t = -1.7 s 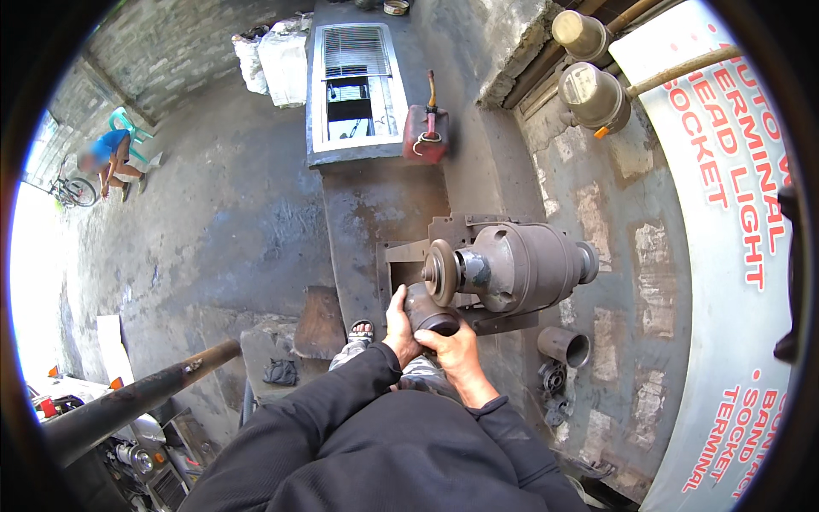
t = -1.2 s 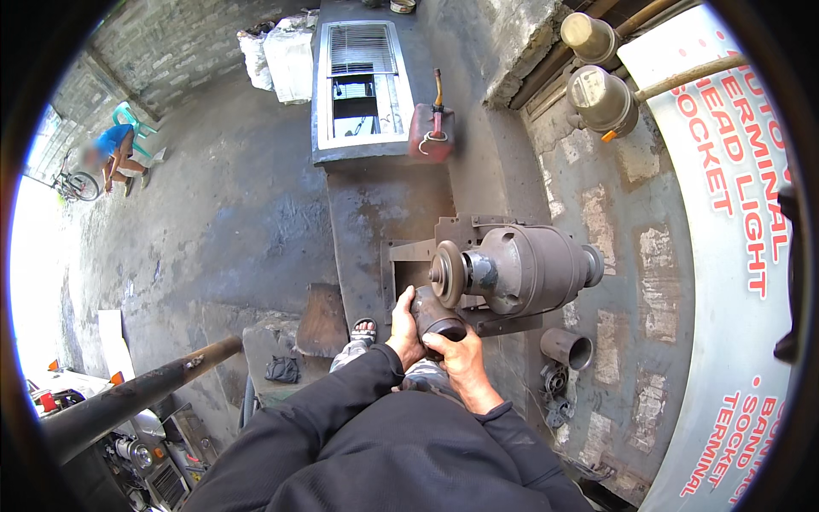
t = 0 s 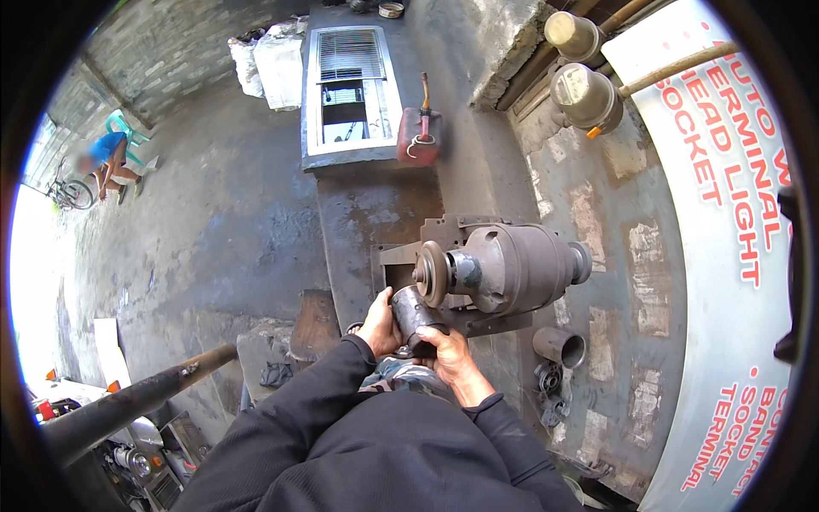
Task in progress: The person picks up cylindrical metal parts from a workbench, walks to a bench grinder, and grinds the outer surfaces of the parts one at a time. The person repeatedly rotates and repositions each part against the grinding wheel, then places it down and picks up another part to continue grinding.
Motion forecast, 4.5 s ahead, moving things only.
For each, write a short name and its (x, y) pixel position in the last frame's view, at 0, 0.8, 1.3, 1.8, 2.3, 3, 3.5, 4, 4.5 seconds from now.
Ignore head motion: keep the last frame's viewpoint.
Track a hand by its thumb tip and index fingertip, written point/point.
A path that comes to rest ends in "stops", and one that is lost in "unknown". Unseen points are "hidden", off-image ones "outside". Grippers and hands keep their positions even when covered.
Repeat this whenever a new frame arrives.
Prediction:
left hand: (390, 283)/(419, 295) (402, 297)/(423, 296) (401, 300)/(420, 301) (397, 277)/(419, 286) (411, 282)/(428, 288) (396, 285)/(413, 288) (394, 283)/(414, 285) (391, 278)/(410, 295) (390, 292)/(420, 304)
right hand: (420, 330)/(419, 321) (430, 329)/(423, 326) (424, 343)/(426, 325) (432, 315)/(415, 318) (440, 314)/(422, 316) (425, 316)/(411, 319) (419, 316)/(410, 317) (420, 343)/(422, 328) (436, 334)/(414, 336)

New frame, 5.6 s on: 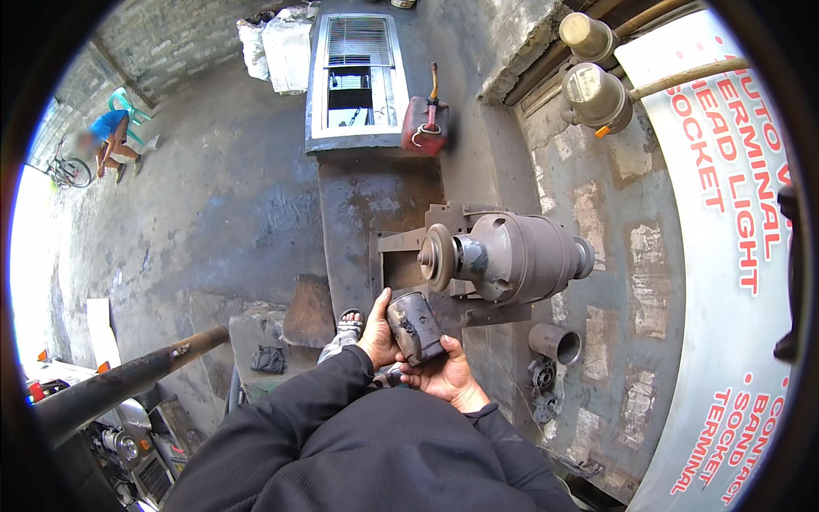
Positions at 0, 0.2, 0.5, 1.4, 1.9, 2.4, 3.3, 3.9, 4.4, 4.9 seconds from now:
dark cylindrical metal housing: (415, 328) (414, 327) (416, 326) (417, 298) (430, 299) (428, 303) (411, 314) (409, 299) stops
left hand: (383, 286)/(425, 302) (392, 282)/(424, 299) (402, 280)/(422, 296) (378, 270)/(422, 273) (407, 263)/(429, 277) (395, 274)/(427, 283) (411, 321)/(399, 288) (409, 303)/(395, 273) (407, 271)/(397, 272) (414, 278)/(404, 276)
right hand: (445, 334)/(405, 342) (439, 334)/(437, 329) (450, 339)/(437, 312) (404, 327)/(439, 297) (426, 312)/(429, 306) (416, 328)/(440, 314) (451, 301)/(432, 297) (450, 283)/(424, 281) (438, 269)/(414, 277) (451, 277)/(427, 285)

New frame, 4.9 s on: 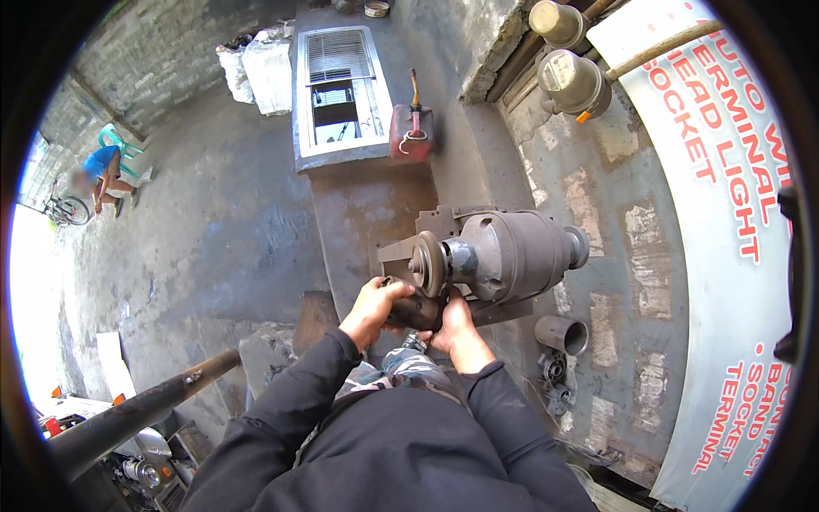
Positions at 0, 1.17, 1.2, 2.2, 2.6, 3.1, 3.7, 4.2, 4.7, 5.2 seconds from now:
dark cylindrical metal housing: (413, 307) (412, 315) (412, 314) (419, 353) (441, 338) (438, 327) (450, 326) (441, 329) (445, 333) (436, 331)
left hand: (409, 286)/(401, 284) (410, 311)/(394, 288) (411, 314)/(393, 289) (403, 333)/(417, 331) (380, 318)/(384, 315) (442, 315)/(443, 304) (448, 303)/(458, 310) (434, 306)/(451, 314) (450, 304)/(452, 316) (430, 306)/(446, 316)
right hand: (447, 281)/(425, 291) (455, 289)/(429, 293) (456, 289)/(429, 292) (425, 389)/(437, 329) (431, 343)/(431, 322) (429, 337)/(443, 313) (437, 324)/(461, 313) (427, 330)/(464, 319) (443, 325)/(444, 320) (422, 327)/(446, 320)

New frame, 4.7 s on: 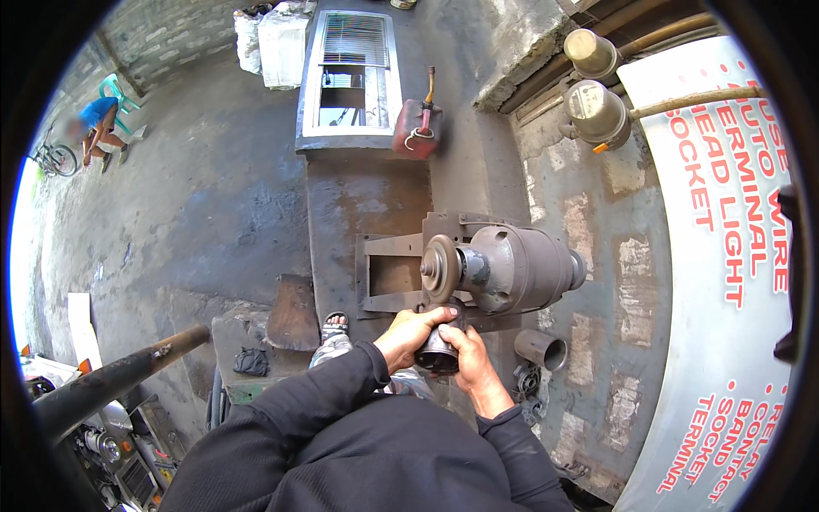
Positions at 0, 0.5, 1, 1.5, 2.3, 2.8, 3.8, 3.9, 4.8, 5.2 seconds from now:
dark cylindrical metal housing: (442, 338) (432, 335) (430, 354) (435, 336) (423, 325) (444, 329) (428, 341) (431, 348) (434, 328) (424, 329)
left hand: (452, 310)/(449, 321) (429, 309)/(442, 321) (439, 341)/(433, 327) (442, 361)/(429, 316) (424, 327)/(431, 321) (451, 357)/(408, 305) (421, 346)/(433, 339) (422, 353)/(435, 345) (435, 333)/(436, 329) (414, 329)/(438, 337)
right hand: (442, 330)/(441, 325) (420, 329)/(440, 324) (449, 340)/(427, 332) (437, 332)/(440, 314) (417, 307)/(430, 303) (450, 332)/(435, 313) (454, 340)/(459, 322) (463, 347)/(455, 324) (440, 311)/(435, 305) (417, 307)/(429, 306)

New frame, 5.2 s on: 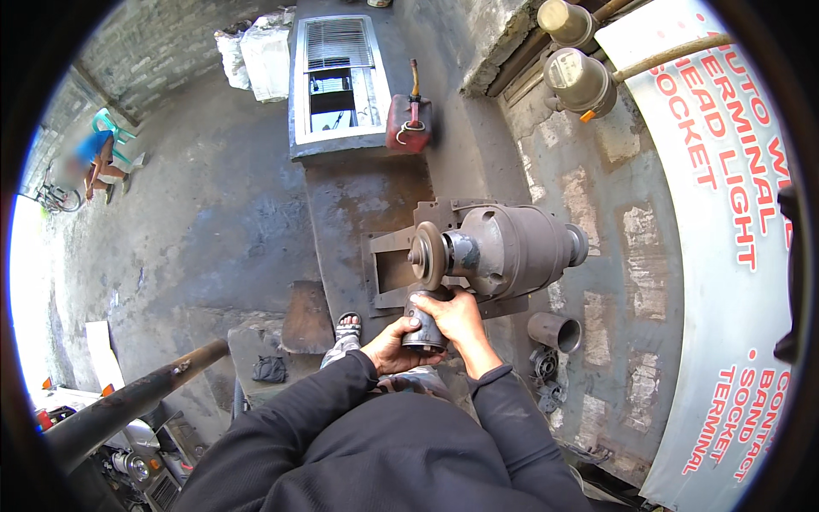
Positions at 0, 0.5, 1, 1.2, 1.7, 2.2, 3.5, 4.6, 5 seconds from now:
dark cylindrical metal housing: (425, 320) (441, 325) (435, 318) (433, 316) (425, 325) (433, 310) (421, 310) (411, 309) (437, 308)
left hand: (413, 320)/(440, 327) (437, 329)/(442, 330) (432, 329)/(443, 307) (428, 321)/(443, 311) (418, 332)/(436, 323) (431, 334)/(435, 302) (437, 339)/(418, 297) (432, 340)/(408, 300) (438, 339)/(421, 298)
right hand: (415, 298)/(430, 296) (453, 323)/(450, 299) (429, 308)/(456, 292) (425, 303)/(460, 290) (425, 316)/(439, 296) (420, 306)/(445, 294) (405, 326)/(429, 286) (398, 331)/(415, 290) (421, 319)/(435, 292)

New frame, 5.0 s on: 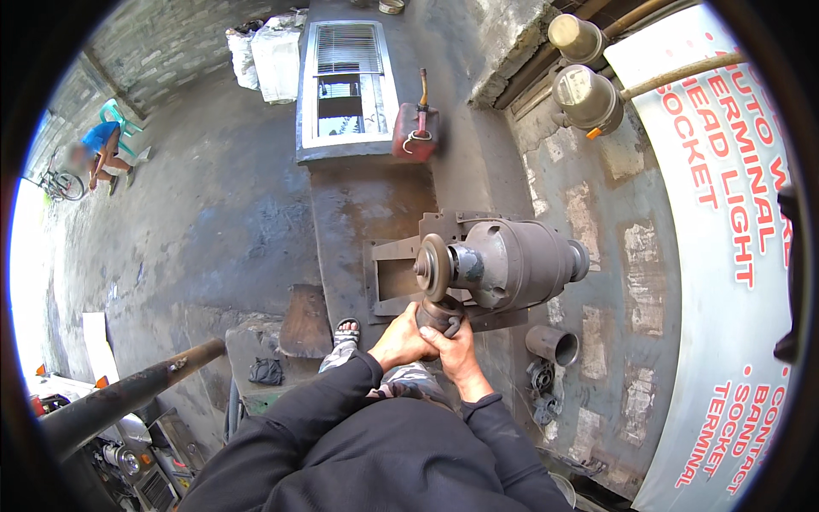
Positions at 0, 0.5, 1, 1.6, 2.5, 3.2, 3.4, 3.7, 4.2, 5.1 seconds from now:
dark cylindrical metal housing: (439, 319) (417, 306) (410, 315) (411, 315) (417, 315) (444, 316) (433, 320) (413, 316) (425, 320) (514, 434)
left hand: (438, 349)/(423, 308) (429, 335)/(425, 304) (427, 346)/(420, 309) (434, 342)/(415, 306) (432, 349)/(414, 309) (447, 344)/(433, 308) (447, 352)/(431, 314) (430, 346)/(420, 311) (428, 353)/(430, 324) (498, 434)/(522, 409)
right hand: (422, 329)/(437, 303) (403, 319)/(408, 299) (395, 336)/(421, 298) (399, 337)/(417, 298) (403, 334)/(421, 301) (431, 326)/(441, 302) (418, 338)/(436, 305) (401, 334)/(417, 300) (411, 330)/(414, 313) (508, 444)/(519, 439)

